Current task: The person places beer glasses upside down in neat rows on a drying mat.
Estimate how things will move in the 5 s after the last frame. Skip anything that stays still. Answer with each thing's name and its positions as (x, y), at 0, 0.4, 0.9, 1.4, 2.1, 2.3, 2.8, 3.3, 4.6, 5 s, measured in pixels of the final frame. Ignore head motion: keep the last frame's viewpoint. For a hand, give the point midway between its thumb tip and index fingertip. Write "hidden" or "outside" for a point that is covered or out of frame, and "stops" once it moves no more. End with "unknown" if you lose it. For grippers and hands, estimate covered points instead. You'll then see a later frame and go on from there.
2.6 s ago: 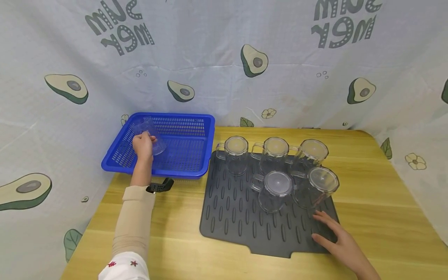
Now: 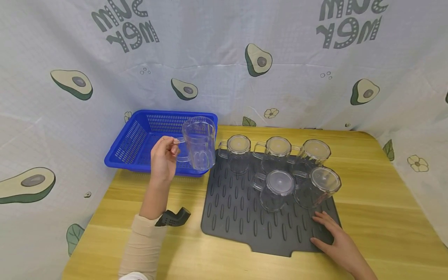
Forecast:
clear beer glass with handle: (199, 144) (207, 148) (217, 155) (223, 160) (233, 167) (232, 167) (233, 166) (238, 169) (236, 200) (237, 202)
left hand: (180, 141) (187, 145) (197, 150) (204, 155) (212, 161) (212, 160) (212, 161) (218, 164) (220, 191) (229, 192)

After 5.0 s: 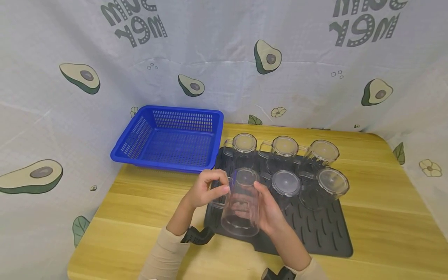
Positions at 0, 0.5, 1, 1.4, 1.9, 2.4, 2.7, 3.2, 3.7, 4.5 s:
clear beer glass with handle: (242, 202) (240, 204) (241, 209) (243, 210) (244, 207) (243, 203) (244, 198) (243, 193) (243, 190) (243, 188)
left hand: (234, 191) (232, 177) (233, 177) (233, 178) (236, 186) (235, 186) (236, 183) (238, 177) (239, 173) (239, 172)
right hand: (255, 184) (254, 187) (254, 188) (255, 191) (255, 194) (255, 195) (254, 192) (254, 188) (254, 185) (254, 183)

